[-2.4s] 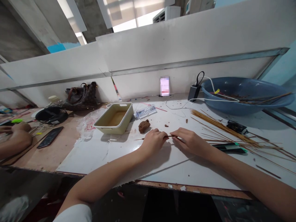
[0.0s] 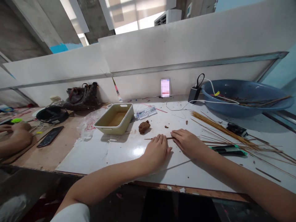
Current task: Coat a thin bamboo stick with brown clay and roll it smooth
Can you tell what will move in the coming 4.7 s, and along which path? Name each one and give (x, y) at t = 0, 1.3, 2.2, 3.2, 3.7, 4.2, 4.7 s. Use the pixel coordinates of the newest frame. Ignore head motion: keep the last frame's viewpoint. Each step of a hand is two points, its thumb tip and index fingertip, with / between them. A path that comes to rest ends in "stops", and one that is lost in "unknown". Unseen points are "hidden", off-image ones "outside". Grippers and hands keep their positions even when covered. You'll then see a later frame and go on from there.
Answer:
left hand: (170, 148)/(167, 138) (165, 149)/(160, 136) (163, 142)/(156, 132) (169, 146)/(165, 134) (169, 148)/(166, 136) (168, 148)/(163, 136) (169, 147)/(160, 136)
right hand: (174, 140)/(169, 137) (166, 151)/(168, 134) (166, 144)/(169, 129) (168, 146)/(168, 133) (166, 149)/(165, 134) stops

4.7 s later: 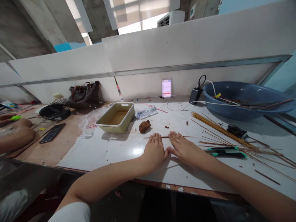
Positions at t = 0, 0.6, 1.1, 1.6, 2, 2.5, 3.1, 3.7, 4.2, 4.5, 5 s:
left hand: (168, 146)/(159, 135) (166, 142)/(157, 133) (163, 140)/(154, 131) (169, 150)/(165, 135) (168, 146)/(166, 133) (167, 145)/(162, 133) (167, 147)/(160, 135) (166, 147)/(158, 135) (165, 144)/(155, 133) (165, 146)/(155, 135) (166, 144)/(161, 131)

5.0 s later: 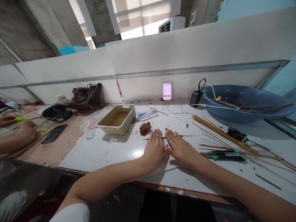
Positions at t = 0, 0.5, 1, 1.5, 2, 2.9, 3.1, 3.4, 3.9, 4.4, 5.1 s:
left hand: (166, 147)/(161, 133) (170, 152)/(165, 137) (167, 147)/(163, 135) (167, 149)/(162, 137) (167, 148)/(162, 136) (166, 150)/(161, 137) (164, 144)/(160, 134) (164, 147)/(158, 137) (164, 146)/(156, 136) (163, 146)/(154, 136) (166, 144)/(159, 134)

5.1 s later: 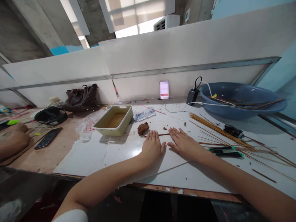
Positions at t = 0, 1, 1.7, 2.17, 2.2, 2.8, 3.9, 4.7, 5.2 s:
clay-coated bamboo stick: (164, 134) (165, 139) (165, 138) (168, 137) (168, 137) (166, 141) stops
left hand: (165, 143)/(157, 134) (166, 147)/(159, 140) (163, 144)/(159, 139) (165, 141)/(166, 134) (165, 141)/(166, 134) (166, 143)/(166, 144) (167, 142)/(168, 142) stops
right hand: (167, 145)/(168, 132) (168, 146)/(170, 139) (173, 142)/(171, 139) (177, 135)/(175, 138) (177, 136)/(175, 138) (171, 142)/(168, 142) stops

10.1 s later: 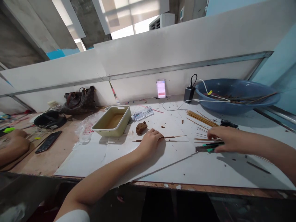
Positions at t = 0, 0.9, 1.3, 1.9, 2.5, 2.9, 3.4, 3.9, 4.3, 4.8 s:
clay-coated bamboo stick: (161, 138) (164, 144) (164, 144) (164, 142) (165, 135) (163, 137) (162, 139) stops
green and black utility knife: (211, 147) (178, 159) (106, 158) (77, 159) (56, 159) stops
left hand: (162, 138)/(165, 140) (179, 168)/(174, 163) (109, 165)/(106, 164) (76, 139)/(78, 137) (162, 141)/(162, 136) (167, 153)/(163, 137) (167, 153)/(161, 139) (167, 156)/(160, 139) (166, 155)/(158, 140) (166, 157)/(154, 142)
right hand: (212, 147)/(209, 142) (181, 161)/(174, 151) (183, 163)/(174, 146) (174, 144)/(170, 140) (168, 133)/(168, 135) (162, 150)/(160, 135) (163, 156)/(160, 136) (163, 158)/(161, 138) stops

